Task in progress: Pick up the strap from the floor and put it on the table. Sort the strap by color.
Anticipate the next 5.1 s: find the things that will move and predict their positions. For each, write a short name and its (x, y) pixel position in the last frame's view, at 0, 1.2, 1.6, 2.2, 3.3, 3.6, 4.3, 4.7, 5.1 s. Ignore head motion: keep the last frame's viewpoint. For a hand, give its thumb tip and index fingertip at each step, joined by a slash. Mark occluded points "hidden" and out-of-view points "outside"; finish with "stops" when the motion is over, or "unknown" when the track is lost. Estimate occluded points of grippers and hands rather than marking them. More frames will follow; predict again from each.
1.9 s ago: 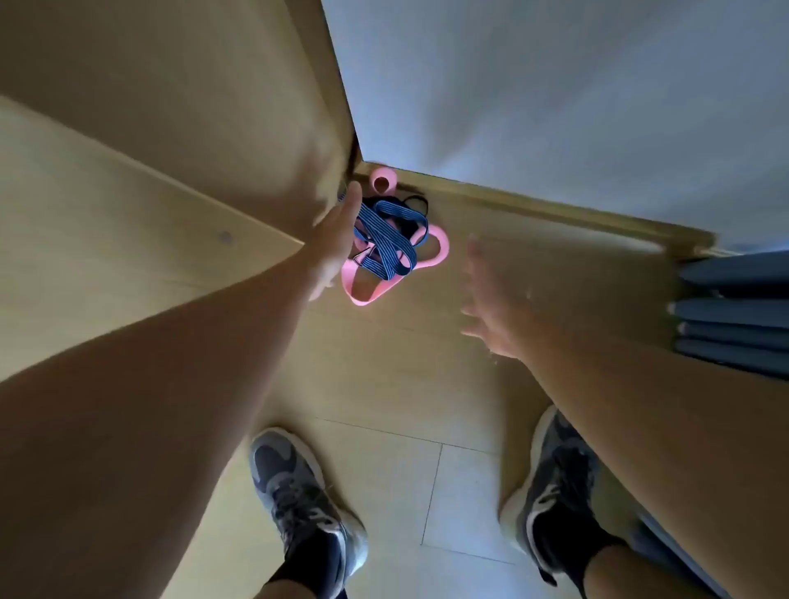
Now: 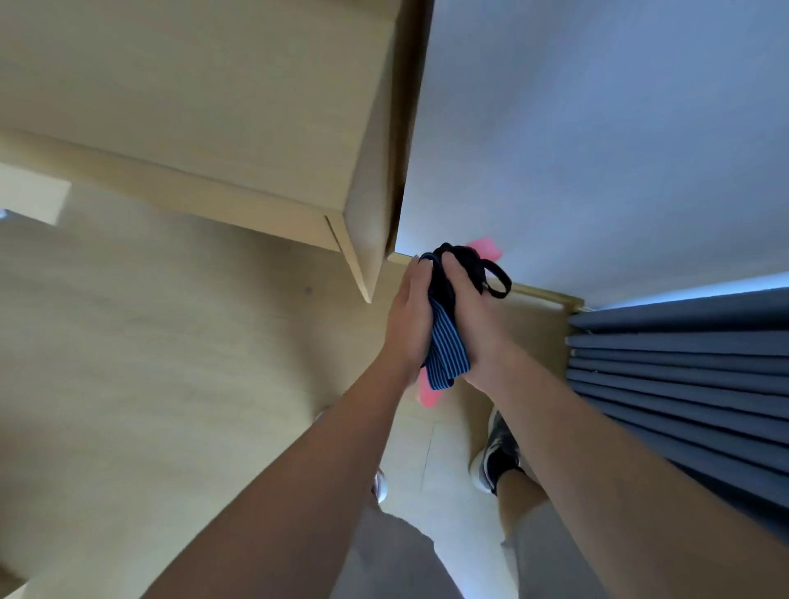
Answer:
blue striped strap with hooks: (444, 340) outside outside outside outside outside hidden hidden hidden
black strap with hooks: (469, 266) outside hidden outside outside stops

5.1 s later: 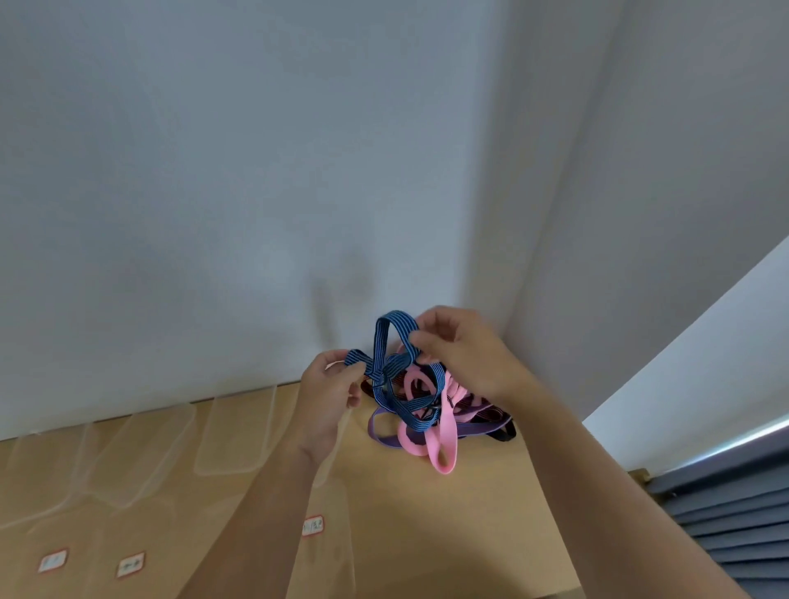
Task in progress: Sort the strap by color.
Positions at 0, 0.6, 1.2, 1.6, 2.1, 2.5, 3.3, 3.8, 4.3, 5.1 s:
blue striped strap with hooks: (394, 368) (408, 376) (380, 384) (385, 420) (417, 418) (411, 421) (404, 412) (389, 403) (382, 402) (352, 472)
pink figure-eight band: (440, 420) (440, 420) (449, 405) (447, 401) (452, 394) (446, 389) (441, 392) (431, 410) (446, 411) (451, 431)
left hand: (361, 367)/(355, 357) (414, 388)/(413, 403) (379, 360)/(384, 384) (394, 418)/(397, 431) (427, 435)/(427, 429) (418, 426)/(422, 426) (414, 413)/(412, 418) (397, 401)/(401, 406) (396, 391)/(399, 399) (371, 450)/(372, 463)
right hand: (415, 338)/(411, 341) (434, 302)/(430, 301) (414, 479)/(411, 456) (436, 466)/(423, 461) (434, 457)/(424, 435) (432, 440)/(443, 427) (438, 411)/(427, 389) (452, 405)/(448, 397) (451, 430)/(473, 427) (469, 455)/(467, 447)

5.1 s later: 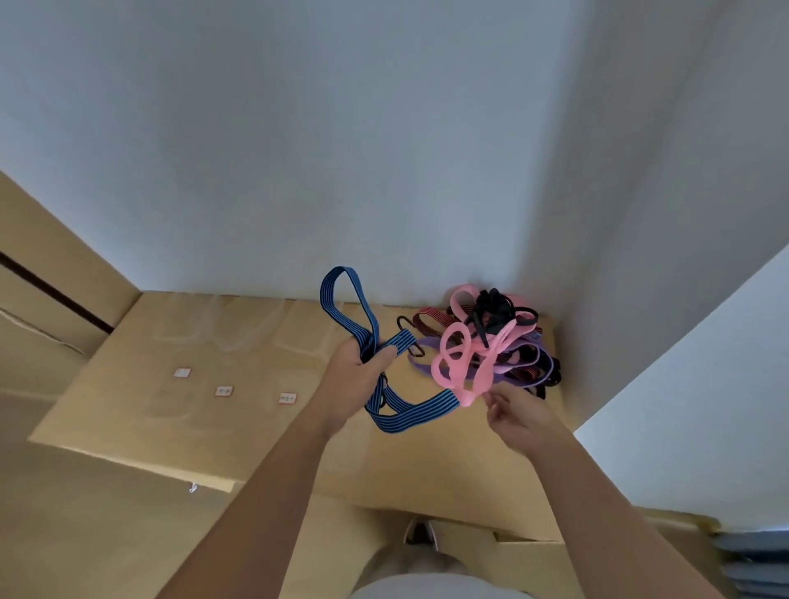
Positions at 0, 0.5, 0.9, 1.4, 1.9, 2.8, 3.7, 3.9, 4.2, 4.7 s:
blue striped strap with hooks: (374, 356) (380, 419) (322, 448) (185, 453) (114, 462) (135, 411) (161, 369) (184, 370) (210, 376) (221, 379)
pink figure-eight band: (470, 363) (481, 379) (484, 445) (339, 416) (313, 426) (344, 426) (356, 443) stops
left hand: (392, 346)/(390, 354) (394, 399)/(396, 407) (335, 422)/(337, 429) (206, 432)/(210, 440) (137, 439)/(140, 443) (149, 397)/(154, 401) (153, 357)/(155, 360) (181, 369)/(170, 370) (206, 383)/(214, 380) (210, 376)/(223, 368)
right hand: (484, 393)/(484, 386) (501, 384)/(494, 368) (461, 402)/(447, 382) (344, 388)/(344, 376) (292, 388)/(311, 371) (313, 443)/(328, 416) (196, 387)/(194, 398) (214, 375)/(217, 377) (204, 383)/(217, 376) (212, 399)/(228, 387)

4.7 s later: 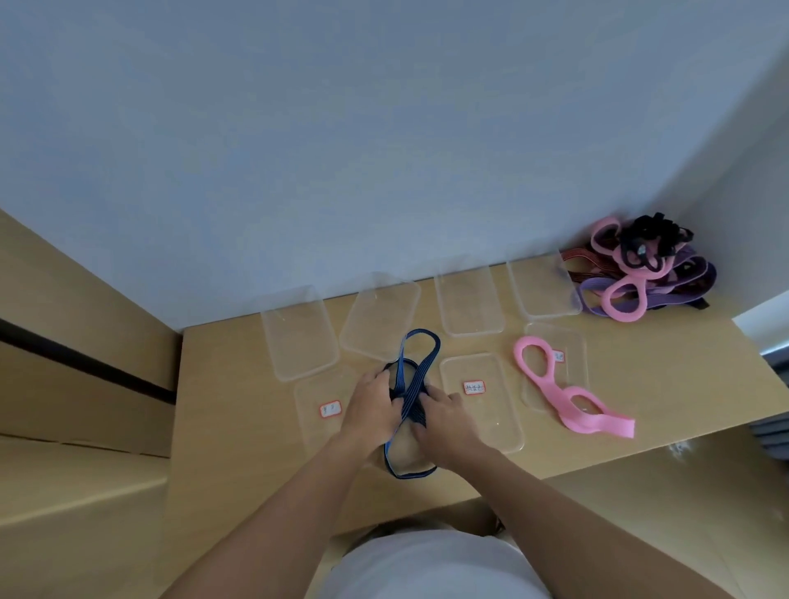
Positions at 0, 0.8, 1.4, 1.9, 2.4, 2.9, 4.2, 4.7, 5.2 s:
black strap with hooks: (651, 238) (651, 238) (651, 238) (651, 238) (651, 238) (657, 236) (713, 183) (667, 232) (633, 290)
left hand: (397, 397)/(399, 383) (480, 339)/(470, 310) (632, 355)/(613, 327) (675, 321)/(664, 300) (670, 259)/(657, 274) (655, 242)/(658, 244) outside (745, 203)/(714, 221) (686, 257)/(691, 263)
right hand: (417, 420)/(414, 401) (517, 349)/(524, 330) (680, 368)/(678, 344) (718, 345)/(703, 325) (722, 295)/(702, 285) (714, 281)/(695, 280) (695, 217)/(712, 195) (695, 224)/(693, 217) (678, 283)/(653, 261)

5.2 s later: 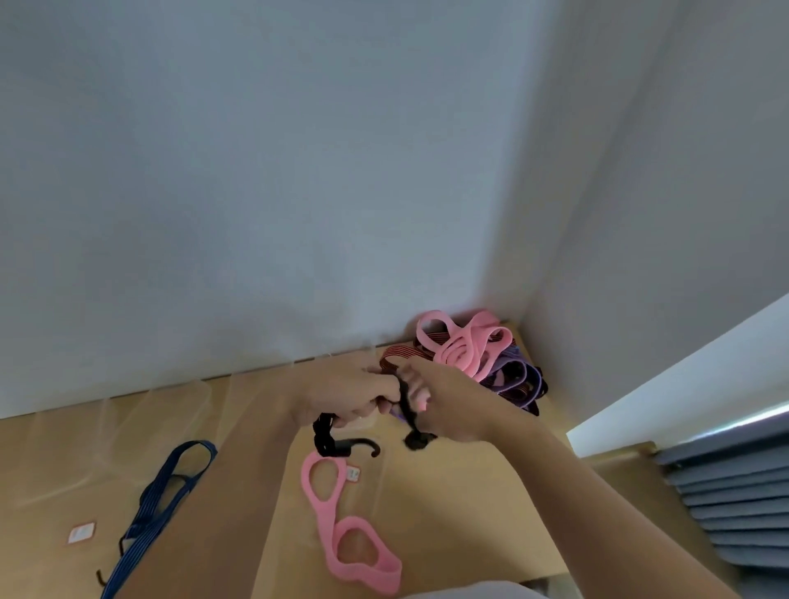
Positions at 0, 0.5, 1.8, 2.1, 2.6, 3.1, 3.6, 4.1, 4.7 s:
black strap with hooks: (364, 422) (363, 388) (369, 392) (381, 405) (415, 428) (437, 463) (476, 507) (393, 543) outside
pink figure-eight band: (466, 351) (457, 353) (477, 333) (492, 361) (496, 464) (466, 492) (442, 508) (452, 510) (313, 498)
left hand: (392, 396)/(382, 408) (369, 361)/(370, 377) (382, 369)/(384, 382) (395, 372)/(395, 386) (410, 388)/(427, 406) (416, 425)/(428, 433) (424, 459)/(453, 469) (352, 481)/(398, 489) (128, 564)/(127, 595)
right hand: (418, 414)/(399, 385) (463, 353)/(469, 355) (484, 303)/(461, 304) (511, 341)/(498, 344) (502, 429)/(501, 433) (462, 453)/(467, 463) (457, 461)/(454, 445) (449, 480)/(458, 480) (329, 474)/(327, 473)

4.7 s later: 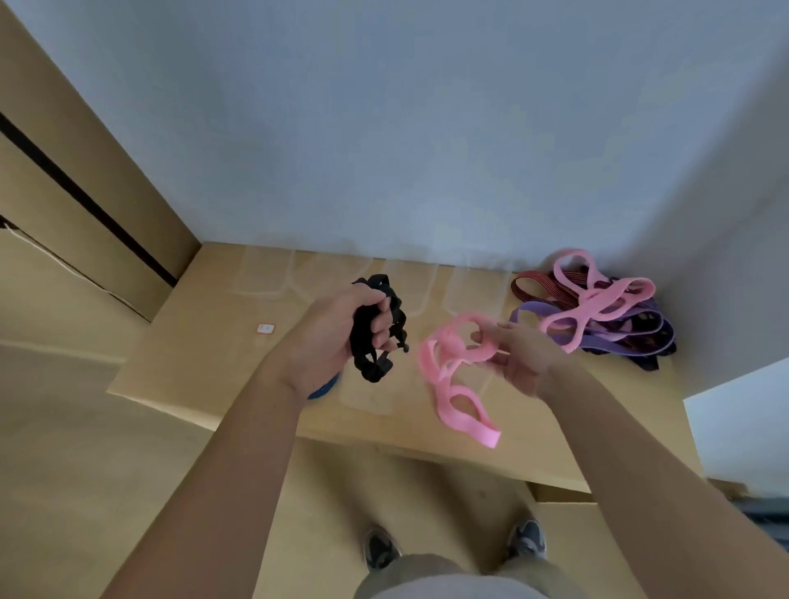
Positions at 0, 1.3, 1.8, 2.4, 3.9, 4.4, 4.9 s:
black strap with hooks: (374, 327) (256, 352) (232, 322) (269, 314) (255, 318) stops
left hand: (380, 299)/(382, 313) (273, 320)/(265, 338) (236, 297)/(228, 313) (261, 310)/(253, 328) (530, 368)/(521, 341) (608, 300)/(603, 302) (622, 292)/(622, 287)
right hand: (479, 329)/(474, 330) (349, 331)/(340, 333) (303, 319)/(308, 297) (314, 324)/(326, 314) (556, 397)/(569, 381) (611, 354)/(612, 339) (622, 347)/(621, 339)

